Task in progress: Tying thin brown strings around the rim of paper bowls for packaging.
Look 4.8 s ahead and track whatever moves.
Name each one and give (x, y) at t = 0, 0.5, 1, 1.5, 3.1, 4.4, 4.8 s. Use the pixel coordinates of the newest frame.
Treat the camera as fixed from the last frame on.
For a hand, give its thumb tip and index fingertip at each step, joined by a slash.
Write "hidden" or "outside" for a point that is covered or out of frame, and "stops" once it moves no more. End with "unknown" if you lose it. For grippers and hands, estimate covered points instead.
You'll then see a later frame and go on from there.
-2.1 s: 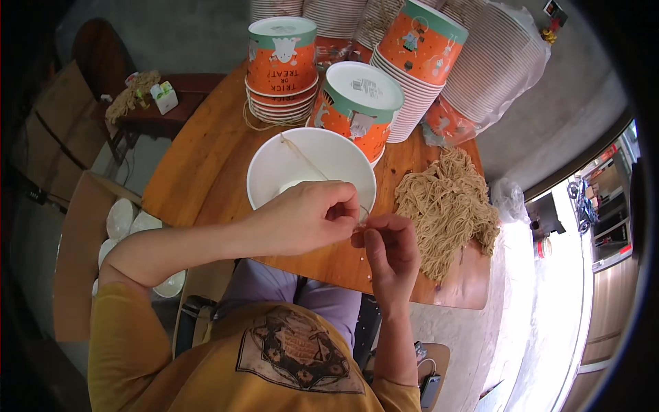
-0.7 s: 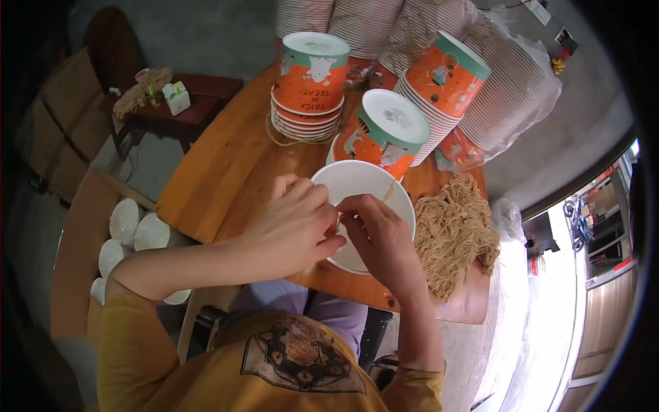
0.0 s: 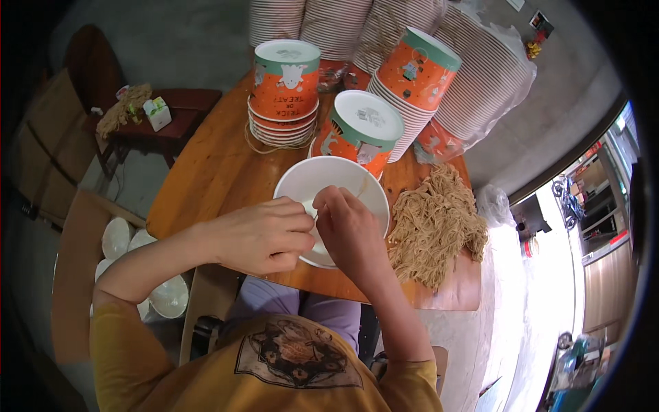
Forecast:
orange Halloween paper bowl: (329, 209) (310, 201) (281, 35) (288, 71) stops
orange Halloween paper bowl: (358, 131) (358, 131) (358, 131) (358, 131) (394, 175) (358, 225) (358, 225)
left hand: (291, 254)/(297, 248) (262, 216)/(264, 206) (151, 168)/(153, 150) (240, 191)/(242, 177) (318, 157)/(321, 139) (320, 310)/(322, 304) (331, 307)/(340, 299)
right hand: (325, 215)/(327, 204) (330, 255)/(336, 240) (319, 59)/(311, 67) (313, 162)/(319, 137) (429, 263)/(436, 259) (383, 296)/(360, 312) (345, 307)/(348, 299)

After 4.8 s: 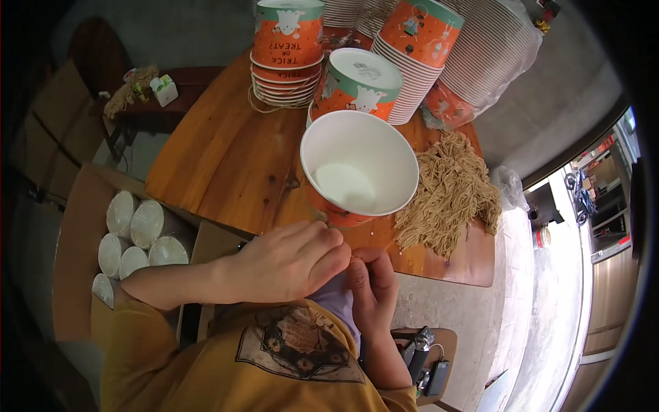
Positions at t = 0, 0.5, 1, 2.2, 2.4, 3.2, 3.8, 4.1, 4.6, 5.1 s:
thin brown string: (350, 255) (347, 229) (373, 230) (375, 221) (375, 210) (383, 199) (391, 216) (399, 210) (408, 206) (396, 204)
left hand: (326, 262)/(336, 250) (331, 213)/(344, 195) (345, 227)/(361, 211) (372, 214)/(366, 210) (375, 194)/(366, 191) (383, 197)/(383, 199) (393, 210)/(391, 219) (398, 206)/(395, 218) (405, 209)/(398, 218) (392, 205)/(396, 203)
right hand: (343, 264)/(347, 255) (357, 238)/(362, 241) (364, 230)/(369, 231) (378, 229)/(382, 230) (407, 224)/(409, 219) (395, 230)/(405, 230) (391, 197)/(395, 195) (423, 213)/(425, 210) (403, 219)/(414, 214) (383, 227)/(390, 214)

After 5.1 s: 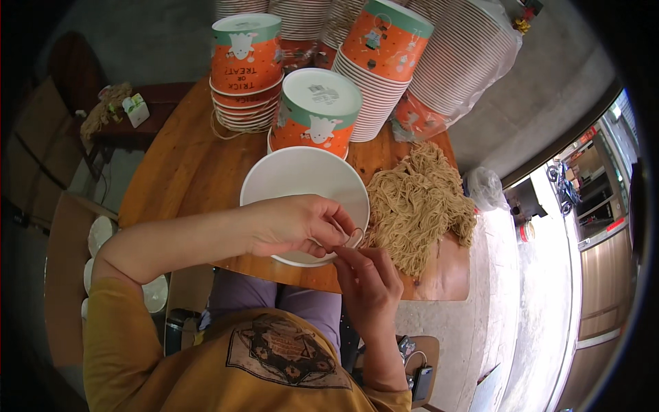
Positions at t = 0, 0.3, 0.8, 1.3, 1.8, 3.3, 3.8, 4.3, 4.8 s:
thin brown string: (352, 238) (348, 240) (345, 246) (352, 251) (347, 248) (354, 252) (354, 252) (346, 255) (342, 253)
left hand: (347, 241)/(353, 236) (342, 244)/(351, 231) (339, 249)/(351, 229) (341, 251)/(340, 242) (339, 249)/(343, 238) (348, 248)/(358, 219) (349, 256)/(361, 229) (336, 247)/(338, 243) (335, 248)/(333, 244)
right hand: (341, 261)/(345, 250) (371, 249)/(373, 236) (348, 251)/(358, 251) (361, 254)/(374, 241) (350, 255)/(358, 252) (353, 259)/(365, 253) (356, 257)/(363, 254) (355, 259)/(360, 259) (349, 264)/(360, 258)

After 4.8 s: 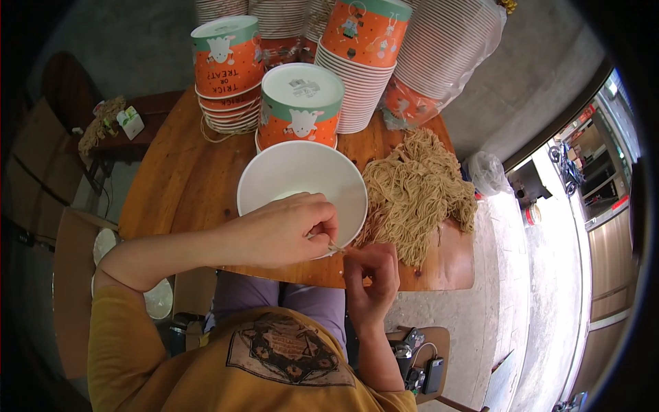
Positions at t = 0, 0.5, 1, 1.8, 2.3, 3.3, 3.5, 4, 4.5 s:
orange Halloween paper bowl: (302, 197) (302, 197) (302, 197) (302, 197) (312, 199) (310, 229) (304, 222) (296, 210) (251, 182)
thin brown string: (334, 246) (333, 249) (340, 247) (352, 253) (350, 242) (297, 204) (289, 199) (289, 199) (279, 169)
left hand: (325, 242)/(323, 238) (330, 245)/(325, 239) (321, 233)/(330, 226) (338, 259)/(338, 250) (311, 258)/(309, 246) (263, 214)/(260, 204) (255, 210)/(251, 203) (249, 199)/(246, 192) (240, 138)/(245, 126)
right hand: (342, 257)/(352, 250) (342, 259)/(349, 249) (336, 264)/(348, 262) (353, 262)/(360, 254) (362, 261)/(371, 251) (322, 197)/(332, 202) (318, 192)/(328, 198) (315, 181)/(325, 185) (364, 206)/(353, 197)

